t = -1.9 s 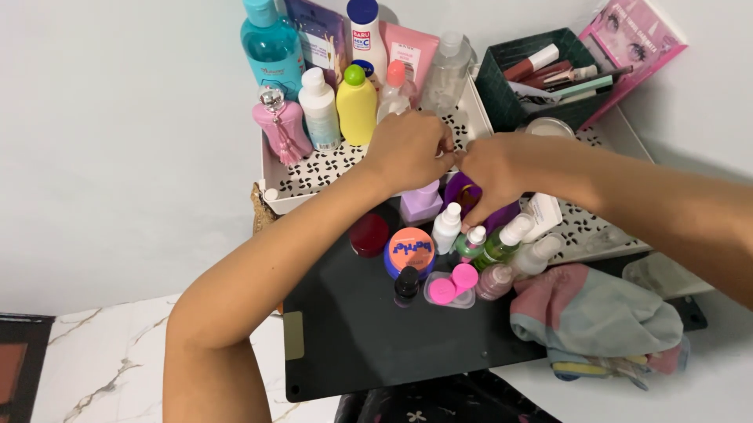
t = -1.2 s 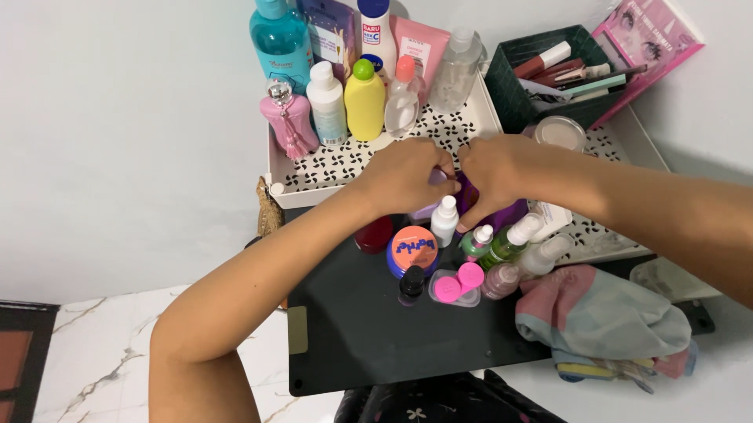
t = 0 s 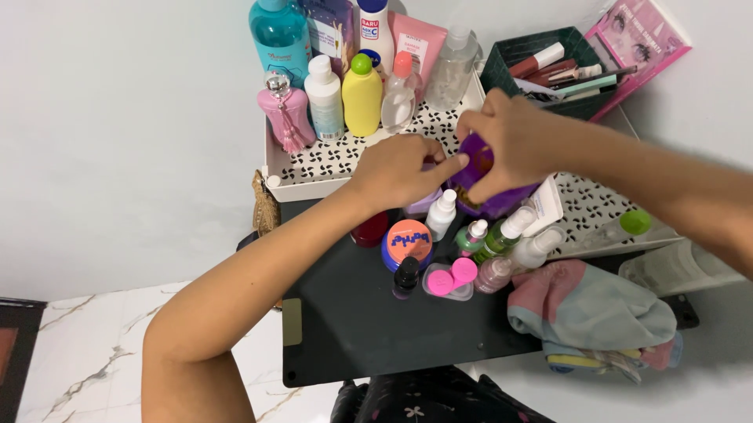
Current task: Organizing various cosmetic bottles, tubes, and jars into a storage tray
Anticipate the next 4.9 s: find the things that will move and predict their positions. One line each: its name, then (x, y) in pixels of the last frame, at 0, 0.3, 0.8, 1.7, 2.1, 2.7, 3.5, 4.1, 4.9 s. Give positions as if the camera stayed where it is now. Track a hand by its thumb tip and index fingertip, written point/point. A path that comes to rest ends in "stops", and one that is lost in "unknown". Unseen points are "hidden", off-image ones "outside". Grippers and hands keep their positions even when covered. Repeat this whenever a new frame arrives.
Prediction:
purple jar with yellow logo: (488, 179) (486, 122) (458, 126) (450, 134) (447, 130) (447, 123) (440, 148) stops
left hand: (461, 172)/(438, 178) (452, 110)/(432, 137) (410, 101)/(409, 100) (424, 146)/(416, 126) (424, 138)/(416, 121) (422, 126)/(413, 115) (425, 150)/(412, 149) (422, 220)/(433, 169) (390, 188)/(400, 144)
right hand: (479, 205)/(464, 140) (479, 146)/(464, 75) (440, 146)/(440, 86) (469, 173)/(485, 109) (466, 171)/(480, 119) (462, 155)/(478, 110) (519, 85)/(545, 81) (534, 193)/(529, 156) (554, 194)/(534, 165)

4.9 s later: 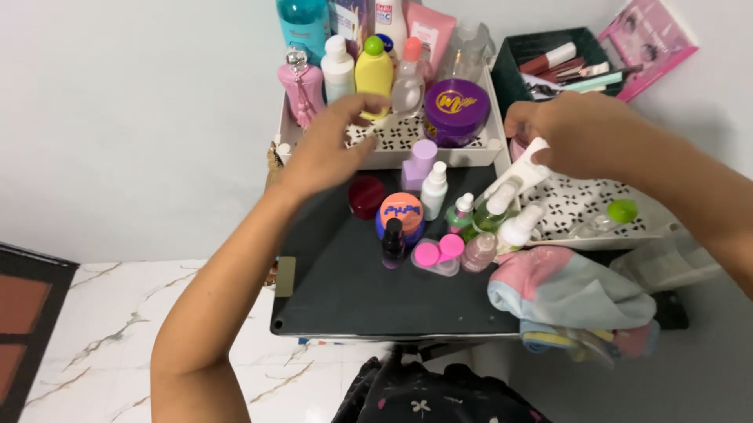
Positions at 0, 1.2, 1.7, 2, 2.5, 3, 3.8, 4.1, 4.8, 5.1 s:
white squeeze tube: (525, 170) (309, 118) (307, 110) (306, 107) (304, 103) (305, 105) (394, 87) (394, 85) (385, 83) (385, 83)
left hand: (375, 149)/(385, 106) (281, 117)/(268, 99) (263, 108)/(264, 99) (267, 109)/(268, 100) (282, 102)/(281, 92) (301, 89)/(290, 75) (389, 75)/(378, 60) (392, 84)/(380, 57) (344, 47)/(338, 40) (376, 67)/(364, 69)
right hand: (533, 165)/(516, 136) (290, 97)/(276, 82) (300, 92)/(285, 71) (309, 83)/(291, 67) (316, 65)/(299, 54) (315, 85)/(311, 67) (413, 62)/(413, 51) (416, 64)/(415, 45) (447, 16)/(448, 11) (497, 83)/(481, 76)

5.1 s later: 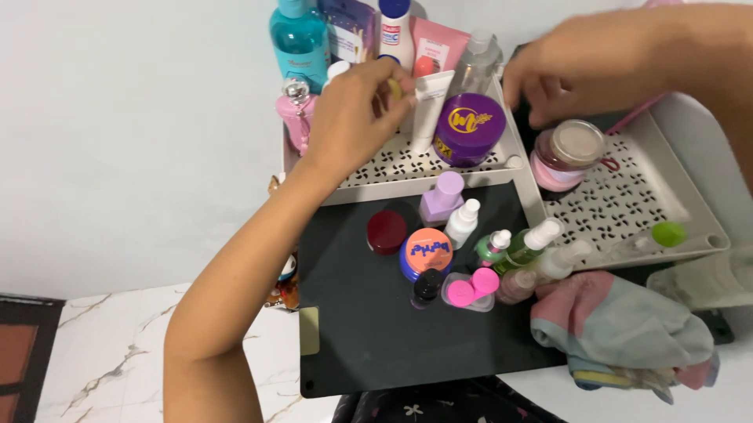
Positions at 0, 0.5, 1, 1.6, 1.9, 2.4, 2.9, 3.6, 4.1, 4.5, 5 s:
green spray bottle with white top: (526, 247) (524, 244) (526, 139) (393, 118) (400, 127) (403, 123) (398, 133) stops
white spray bottle with green label: (560, 261) (560, 261) (560, 261) (560, 261) (560, 261) (560, 261) (560, 261) (550, 260) (551, 175) (444, 69) (369, 130)
left hand: (410, 96)/(395, 98) (522, 152)/(517, 143) (412, 89)/(413, 88) (384, 141)/(372, 118) (392, 136)/(385, 113) (397, 130)/(388, 108) (390, 131)/(372, 106) (557, 241)/(550, 203) (553, 182)/(541, 158) (453, 92)/(430, 59) (372, 142)/(356, 125)
right hand: (540, 104)/(519, 96) (565, 265)/(535, 226) (554, 126)/(537, 100) (403, 111)/(391, 95) (407, 113)/(393, 102) (410, 105)/(395, 93) (427, 106)/(416, 86) (584, 267)/(589, 239) (571, 170)/(575, 143) (448, 73)/(454, 38) (378, 119)/(372, 95)

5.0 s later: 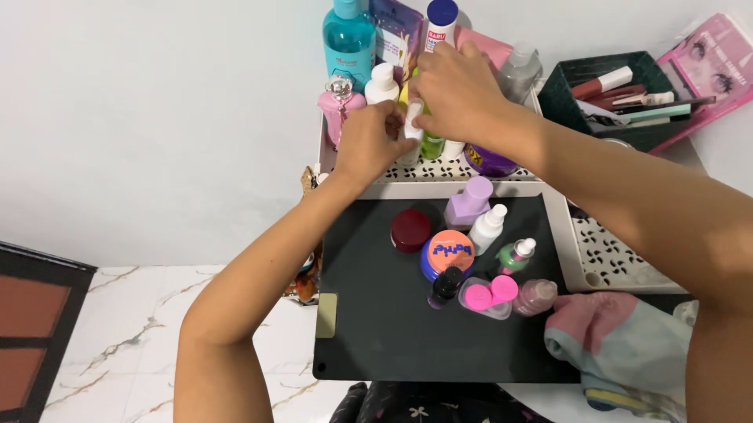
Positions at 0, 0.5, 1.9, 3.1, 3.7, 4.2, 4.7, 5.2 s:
pale blue-white spray bottle: (487, 229) (487, 229) (487, 229) (391, 142) stops
small black spray bottle: (445, 287) (445, 287) (445, 287) (445, 287) (445, 287) (445, 287) (446, 299) (439, 244)
left hand: (414, 144)/(400, 125) (415, 145)/(403, 119) (507, 224)/(504, 201) (394, 139)/(380, 127) (391, 131)/(381, 115) (384, 134)/(364, 106) (441, 322)/(438, 285) (429, 266)/(413, 241)
right hand: (423, 121)/(420, 96) (426, 113)/(416, 98) (529, 235)/(534, 209) (395, 128)/(389, 110) (397, 118)/(389, 108) (412, 118)/(408, 104) (475, 319)/(462, 285) (439, 265)/(437, 233)

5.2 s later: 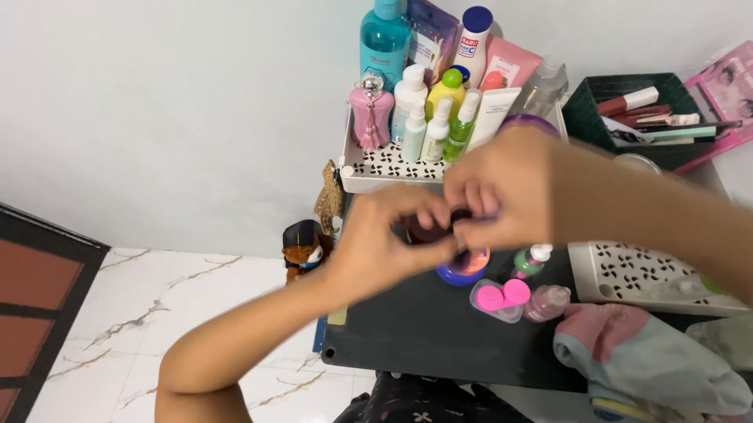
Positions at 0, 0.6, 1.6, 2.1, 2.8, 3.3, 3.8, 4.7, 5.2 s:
small black spray bottle: (459, 229) (391, 122) (393, 122) stops
small green dropper bottle: (531, 260) (531, 260) (531, 260) (531, 260) (531, 260) (531, 260) (534, 246) (358, 143) (359, 135)
left hand: (454, 244)/(440, 219) (395, 120)/(381, 109) (395, 121)/(379, 116) (490, 234)/(483, 213) (518, 286)/(496, 257) (542, 278)/(555, 235) (546, 257)/(545, 240) (361, 118)/(349, 121) (357, 108)/(345, 111)
right hand: (465, 243)/(463, 213) (398, 114)/(399, 96) (404, 111)/(399, 90) (551, 176)/(562, 180) (562, 312)/(563, 277) (581, 277)/(596, 267) (566, 257)/(562, 221) (477, 155)/(476, 127) (478, 172)/(489, 150)

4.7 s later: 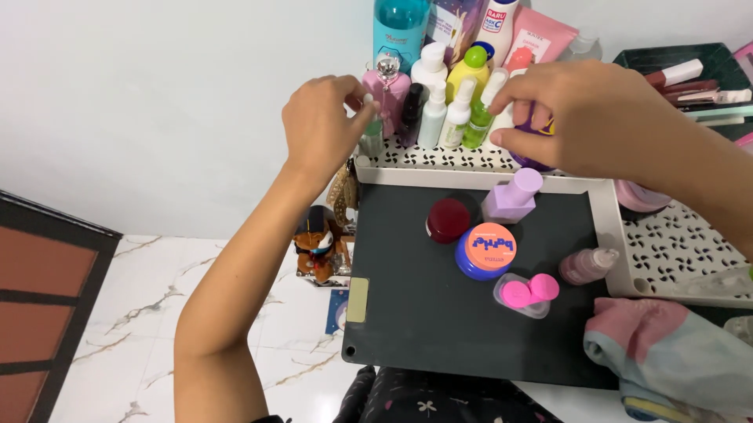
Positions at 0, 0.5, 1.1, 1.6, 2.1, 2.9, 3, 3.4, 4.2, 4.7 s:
small translucent pink bottle: (587, 266) (587, 266) (587, 266) (587, 266) (631, 258) (645, 261) (656, 241) (454, 112) (370, 123) (361, 134)
left hand: (374, 103)/(362, 106) (370, 93)/(357, 96) (376, 91)/(361, 91) (528, 171)/(517, 147) (625, 278)/(606, 244) (634, 276)/(634, 249) (665, 258)/(657, 211) (467, 125)/(449, 99) (369, 147)/(367, 130) (366, 142)/(347, 122)
right hand: (502, 144)/(501, 113) (503, 162)/(515, 137) (543, 186)/(549, 156) (672, 225)/(661, 208) (664, 282)/(666, 253) (649, 265)/(670, 253) (648, 236)/(680, 224) (465, 119)/(479, 97) (378, 132)/(376, 122) (388, 117)/(387, 117)

